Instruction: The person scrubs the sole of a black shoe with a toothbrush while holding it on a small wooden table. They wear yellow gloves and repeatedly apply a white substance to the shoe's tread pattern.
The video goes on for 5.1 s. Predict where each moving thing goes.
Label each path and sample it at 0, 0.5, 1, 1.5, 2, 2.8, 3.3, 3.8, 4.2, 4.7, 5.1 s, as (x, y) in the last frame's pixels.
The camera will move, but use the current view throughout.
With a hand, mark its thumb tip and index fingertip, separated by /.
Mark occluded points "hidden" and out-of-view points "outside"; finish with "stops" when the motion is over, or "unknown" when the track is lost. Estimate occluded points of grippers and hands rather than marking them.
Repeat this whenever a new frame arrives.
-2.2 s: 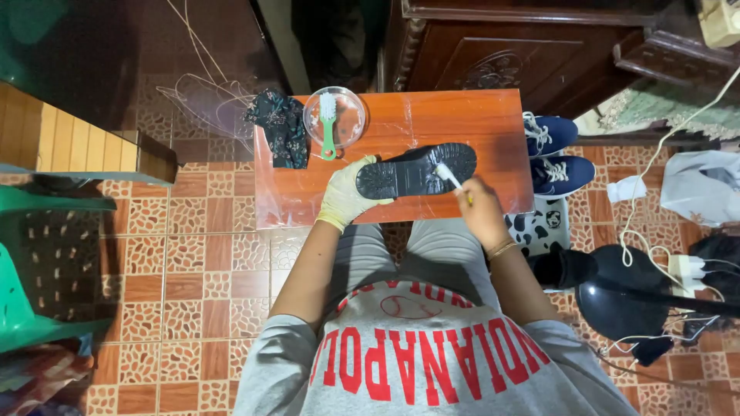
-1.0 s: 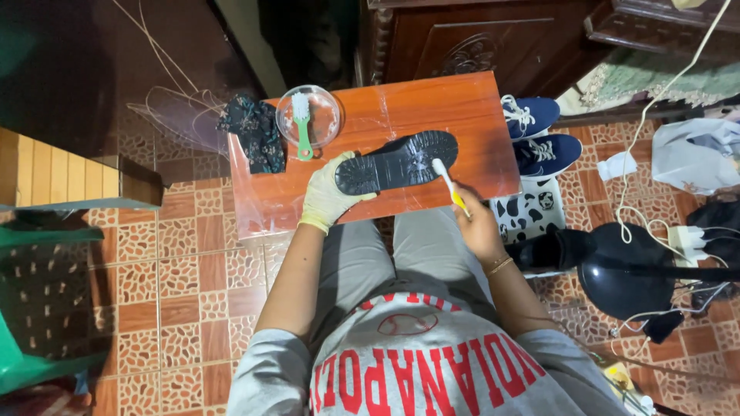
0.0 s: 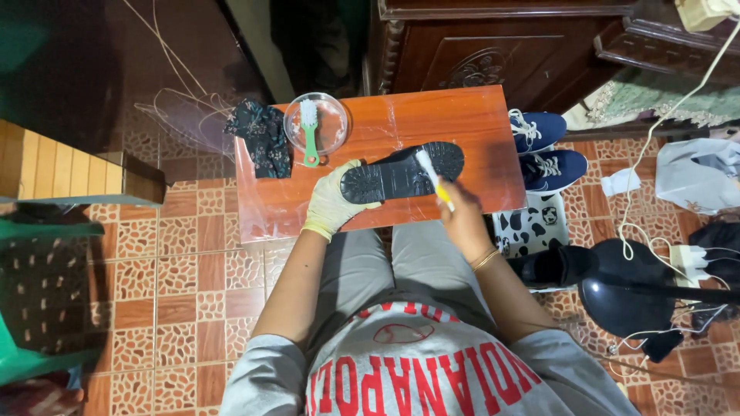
white and yellow toothbrush: (442, 192) (458, 177) (456, 185) (431, 202) (439, 190) (410, 204) (430, 193) (407, 209) (418, 200) (416, 200) (407, 210)
right hand: (437, 201)/(437, 180) (452, 184)/(454, 166) (453, 194)/(453, 174) (427, 213)/(424, 196) (434, 199)/(431, 179) (414, 216)/(406, 195) (430, 202)/(424, 181) (413, 220)/(402, 201) (419, 212)/(412, 194) (420, 212)/(411, 194) (413, 223)/(401, 203)

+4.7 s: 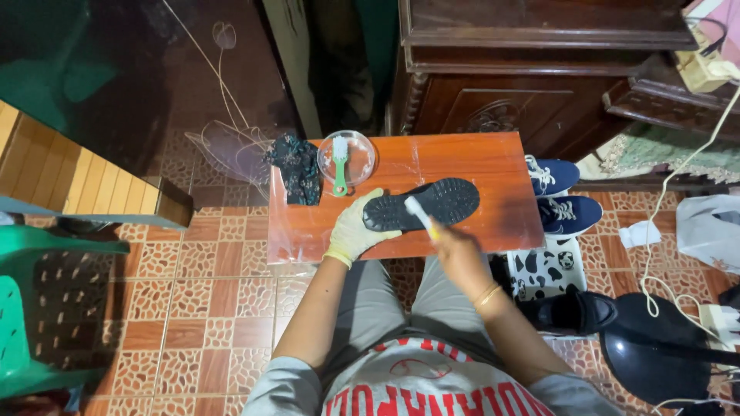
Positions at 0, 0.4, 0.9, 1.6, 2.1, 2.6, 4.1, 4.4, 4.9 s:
white and yellow toothbrush: (434, 232) (425, 241) (431, 235) (445, 228) (426, 241) (441, 231) (441, 235) (440, 240) (463, 228)
right hand: (437, 243)/(428, 225) (430, 254)/(419, 234) (433, 246)/(426, 227) (445, 239)/(439, 220) (430, 253)/(420, 233) (444, 241)/(436, 220) (441, 245)/(432, 223) (442, 249)/(433, 228) (462, 239)/(457, 215)

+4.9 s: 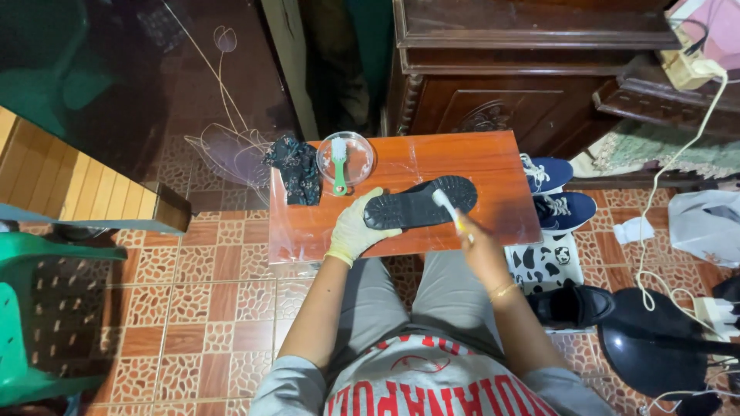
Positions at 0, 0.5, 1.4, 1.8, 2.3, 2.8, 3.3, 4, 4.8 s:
right hand: (460, 235)/(454, 211) (460, 239)/(453, 214) (465, 233)/(457, 210) (466, 226)/(469, 220) (457, 242)/(452, 220) (470, 233)/(467, 213) (455, 243)/(452, 220) (459, 241)/(453, 218) (469, 237)/(463, 214)

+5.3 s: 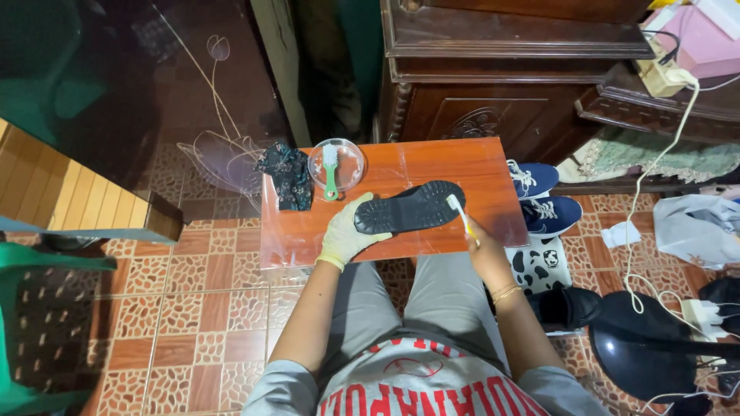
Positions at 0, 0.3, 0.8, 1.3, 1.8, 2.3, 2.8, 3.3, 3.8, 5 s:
white and yellow toothbrush: (468, 228) (473, 228) (464, 233) (467, 227) (465, 227) (450, 231) (457, 225) (458, 223) (452, 219) (441, 212)
right hand: (465, 235)/(463, 215) (470, 234)/(468, 214) (460, 240)/(458, 218) (464, 234)/(461, 215) (463, 234)/(458, 214) (447, 239)/(443, 219) (457, 233)/(452, 214) (458, 232)/(453, 211) (454, 229)/(447, 209) (443, 223)/(436, 208)

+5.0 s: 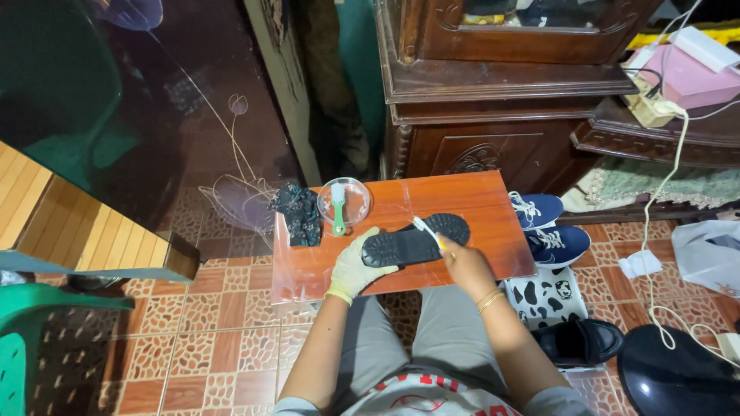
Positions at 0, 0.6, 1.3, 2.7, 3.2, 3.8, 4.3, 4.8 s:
white and yellow toothbrush: (441, 243) (458, 237) (450, 235) (464, 239) (441, 254) (454, 246) (465, 243) (465, 241)
right hand: (443, 253)/(436, 239) (461, 245)/(456, 231) (454, 247)/(448, 229) (466, 249)/(462, 232) (443, 265)/(438, 249) (456, 257)/(453, 239) (465, 255)/(461, 236) (466, 251)/(464, 235)

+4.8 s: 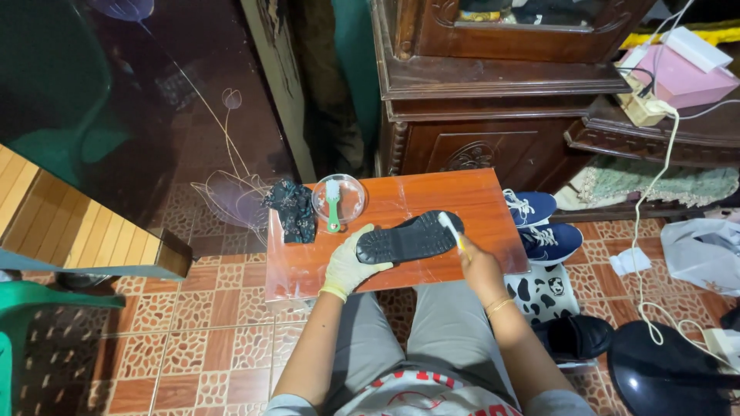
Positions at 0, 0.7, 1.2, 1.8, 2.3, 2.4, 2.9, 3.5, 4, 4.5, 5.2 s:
white and yellow toothbrush: (460, 242) (461, 236) (456, 244) (465, 242) (467, 243) (468, 243) (479, 236) (469, 239) (475, 235) (468, 243) (474, 249)
left hand: (389, 271)/(370, 225) (390, 272)/(371, 226) (389, 272)/(371, 226) (388, 270)/(368, 224) (386, 269)/(368, 225) (386, 269)/(368, 226) (395, 262)/(379, 219) (439, 265)/(427, 209) stops
right hand: (461, 252)/(459, 236) (462, 246)/(461, 229) (457, 256)/(456, 238) (464, 254)/(464, 237) (467, 251)/(465, 237) (468, 252)/(467, 237) (465, 234)/(465, 232) (447, 238)/(459, 243) (452, 232)/(463, 239) (446, 245)/(457, 247) (453, 254)/(464, 253)

